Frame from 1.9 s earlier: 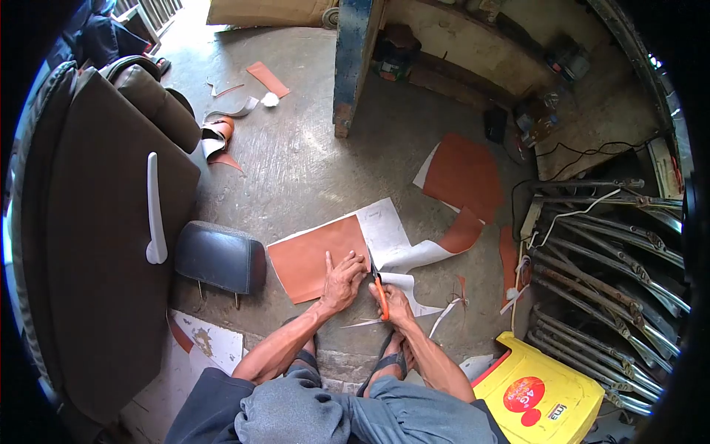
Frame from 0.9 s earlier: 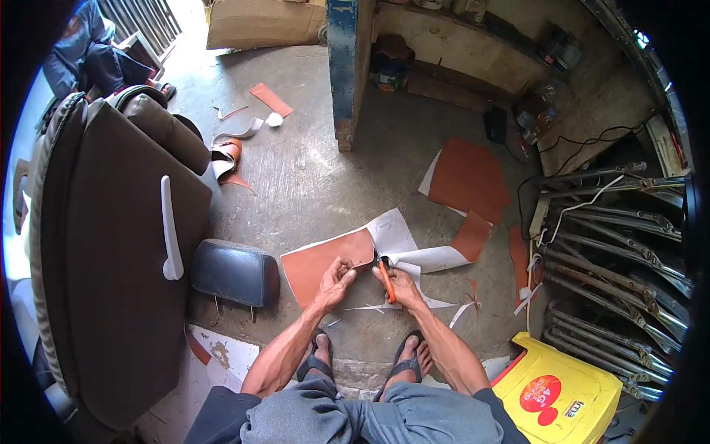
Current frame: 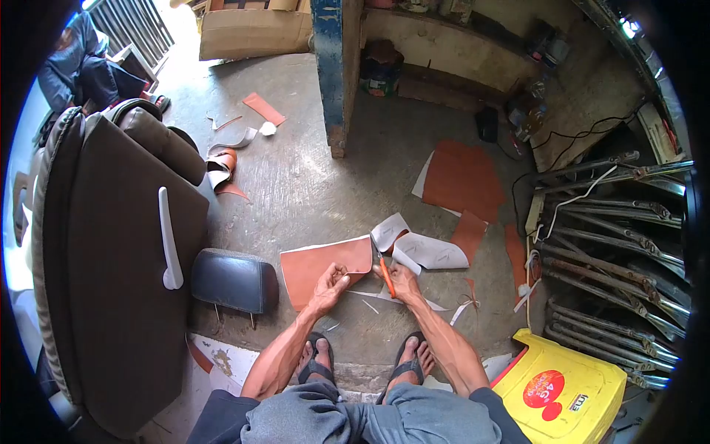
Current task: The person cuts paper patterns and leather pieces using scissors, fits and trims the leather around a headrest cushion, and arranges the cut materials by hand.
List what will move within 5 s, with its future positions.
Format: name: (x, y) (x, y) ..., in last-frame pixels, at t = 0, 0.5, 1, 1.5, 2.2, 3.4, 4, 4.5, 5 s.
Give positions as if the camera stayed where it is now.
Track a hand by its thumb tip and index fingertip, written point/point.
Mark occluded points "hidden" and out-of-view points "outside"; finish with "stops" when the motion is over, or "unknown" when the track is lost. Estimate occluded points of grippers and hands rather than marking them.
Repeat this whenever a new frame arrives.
orange-handled scissors: (385, 272) (423, 327) (384, 316) (382, 319) (377, 318) (372, 309) (373, 300) (375, 297) (378, 292)
orange leather panel with white backing: (321, 268) (322, 257) (316, 258) (321, 261) (326, 263) (336, 263) (343, 270) (345, 273) (349, 282)
white-backed leather panel with pen marks: (331, 242) (349, 247) (348, 248) (354, 254) (356, 254) (365, 251) hidden hidden hidden
left hand: (350, 277)/(346, 274) (326, 301)/(331, 301) (361, 291)/(357, 280) (356, 301)/(361, 295) (359, 303)/(363, 297) (346, 296)/(344, 292) (341, 295)/(338, 291) (336, 297)/(332, 290) (336, 303)/(334, 295)
right hand: (375, 268)/(386, 280) (414, 319)/(419, 323) (374, 320)/(382, 327) (371, 320)/(380, 331) (366, 320)/(375, 326) (363, 308)/(377, 318) (365, 300)/(379, 312) (367, 298)/(381, 308) (371, 290)/(383, 301)

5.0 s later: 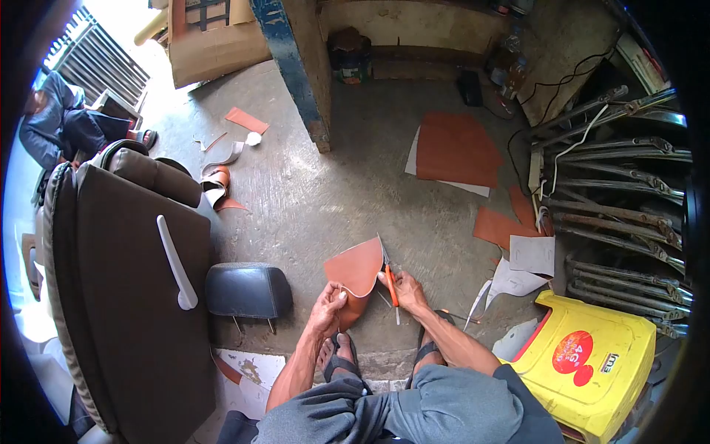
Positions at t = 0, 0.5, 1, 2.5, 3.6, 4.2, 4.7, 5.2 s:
orange-handled scissors: (389, 277) (412, 268) (459, 243) (459, 243) (459, 243) (457, 245) (430, 288) (429, 285)
orange leather panel with white backing: (355, 272) (356, 275) (305, 223) (358, 272) (358, 271) (358, 269) hidden hidden
white-backed leather panel with pen marks: hidden hidden (326, 183) (377, 319) stops
left hand: (346, 294)/(342, 287) (340, 295)/(339, 289) (343, 258)/(348, 245) (377, 297)/(374, 273) (381, 291)/(379, 274) (382, 292)/(379, 273) unknown
right hand: (379, 276)/(395, 286) (407, 263)/(415, 267) (390, 315)/(381, 299) (382, 262)/(390, 261) (439, 261)/(454, 249) (459, 266)/(465, 257) (436, 297)/(438, 278) (439, 289)/(434, 275)

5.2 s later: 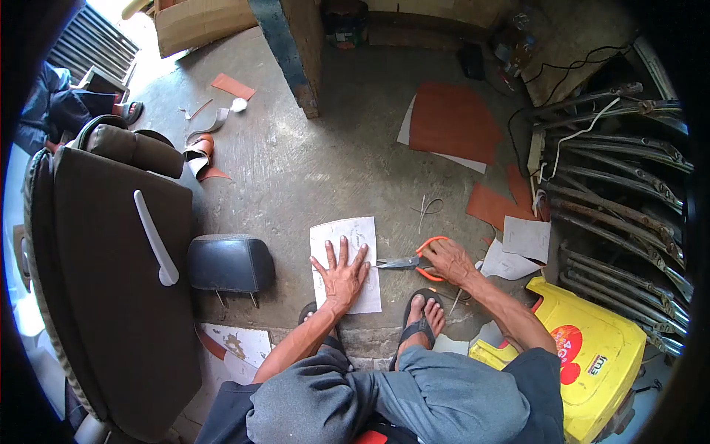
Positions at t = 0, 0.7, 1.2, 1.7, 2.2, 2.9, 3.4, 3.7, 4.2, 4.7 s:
orange-handled scissors: (417, 262) (410, 263) (409, 268) (423, 265) (400, 270) (397, 270) (433, 267) (461, 244) (463, 252) (463, 252)
orange leather panel with white backing: hidden (342, 242) (343, 242) (342, 242) (342, 242) (342, 241) (341, 244) (349, 251) (367, 261) (359, 261)
right hand: (428, 267)/(423, 252) (421, 269)/(415, 253) (416, 280)/(420, 262) (426, 280)/(440, 266) (412, 280)/(421, 265) (409, 282)/(418, 266) (428, 261)/(441, 256) (441, 254)/(458, 244) (378, 246)/(370, 241) (373, 255)/(370, 247)

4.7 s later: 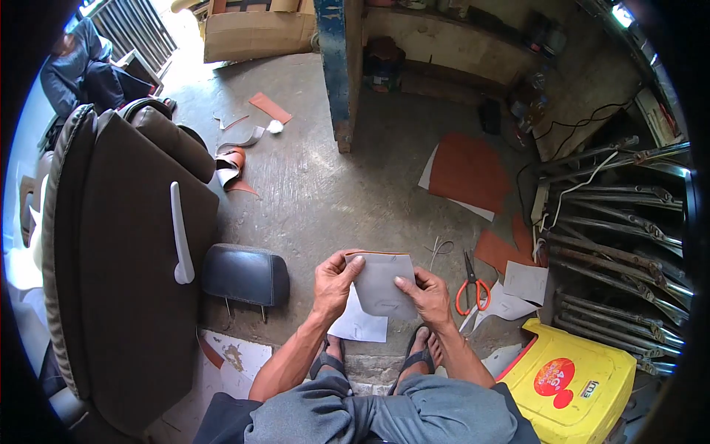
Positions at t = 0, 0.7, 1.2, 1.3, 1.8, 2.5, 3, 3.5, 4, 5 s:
orange-handled scissors: (472, 284) (472, 284) (471, 284) (470, 289) (432, 296) (402, 305) (460, 282) (454, 285) stops
orange leather panel with white backing: (384, 284) (384, 293) (363, 290) (365, 306) (348, 315) (343, 322) (320, 257) (313, 243) (301, 193) (295, 199)
white-backed leather panel with pen marks: (357, 323) (357, 323) (357, 323) (357, 323) (357, 323) (357, 323) (357, 323) (354, 295) (382, 243) (386, 291)
left hand: (361, 260)/(364, 252) (355, 263)/(358, 257) (360, 269)/(361, 266) (367, 272)/(367, 269) (374, 285)/(364, 242) (370, 296)/(349, 236) (286, 229)/(280, 217) (330, 274)/(329, 251) (283, 210)/(271, 200) (393, 315)/(396, 290)
right hand: (397, 280)/(394, 273) (405, 280)/(400, 285) (472, 302)/(479, 294) (470, 304)/(478, 297) (425, 310)/(429, 298) (404, 332)/(413, 309) (452, 297)/(464, 284) (375, 270)/(378, 253) (424, 249)/(432, 236) (405, 305)/(411, 303)

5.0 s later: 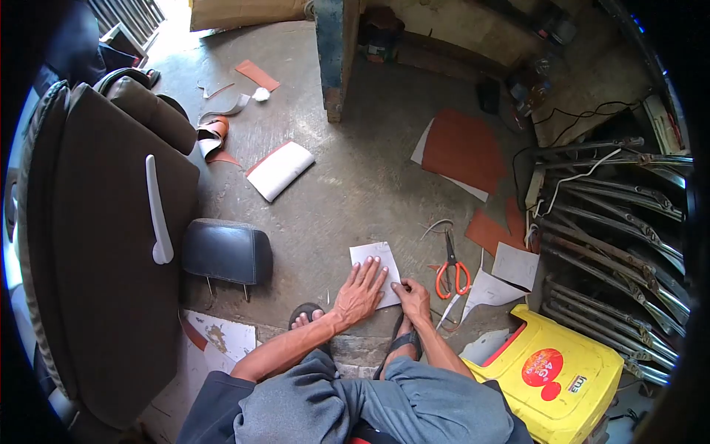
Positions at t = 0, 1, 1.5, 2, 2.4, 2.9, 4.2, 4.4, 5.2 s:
orange-handled scissors: (451, 268) (451, 268) (451, 268) (451, 268) (451, 268) (451, 268) (388, 280) (385, 281) (439, 249)
white-backed leather panel with pen marks: (376, 273) (375, 273) (372, 274) (372, 271) (368, 272) (360, 276) (316, 303) (311, 306) (332, 272)
left hand: (381, 295)/(385, 269) (380, 292)/(380, 266) (379, 294)/(380, 267) (379, 293)/(380, 267) (360, 268)/(347, 246) (345, 246)/(348, 239) (347, 270)/(325, 210) (344, 274)/(322, 212) (312, 228)/(288, 208)
right hand: (394, 285)/(399, 282) (387, 257)/(395, 244) (380, 249)/(388, 246) (384, 248)/(389, 245) (385, 254)/(387, 253) (389, 256)/(388, 253) (386, 306)/(405, 282) (385, 308)/(405, 281) (344, 306)/(343, 274)

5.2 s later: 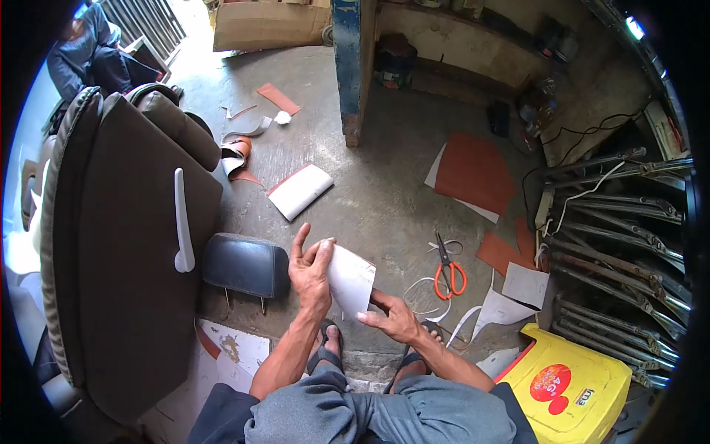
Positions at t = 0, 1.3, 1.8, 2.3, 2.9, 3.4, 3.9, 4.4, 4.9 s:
orange-handled scissors: (447, 269) (447, 269) (447, 269) (447, 269) (447, 269) (447, 268) (424, 293) (402, 305) (458, 279)
white-backed leather panel with pen marks: (349, 281) (372, 279) (374, 281) (370, 290) (386, 311) (367, 308) (353, 332) (352, 332) (325, 230)
left hand: (331, 245)/(309, 226) (336, 257)/(340, 253) (333, 265)/(335, 261) (362, 263)/(362, 257) (389, 289)/(388, 260) (374, 289)/(371, 284) (373, 288)/(371, 290) (372, 293)/(372, 291) (278, 202)/(286, 198)
right hand: (358, 318)/(358, 289) (403, 281)/(401, 274) (408, 275)/(410, 277) (394, 292)/(397, 285) (393, 292)/(392, 287) (440, 282)/(445, 271) (422, 306)/(429, 291) (399, 330)/(411, 305) (448, 304)/(461, 287)

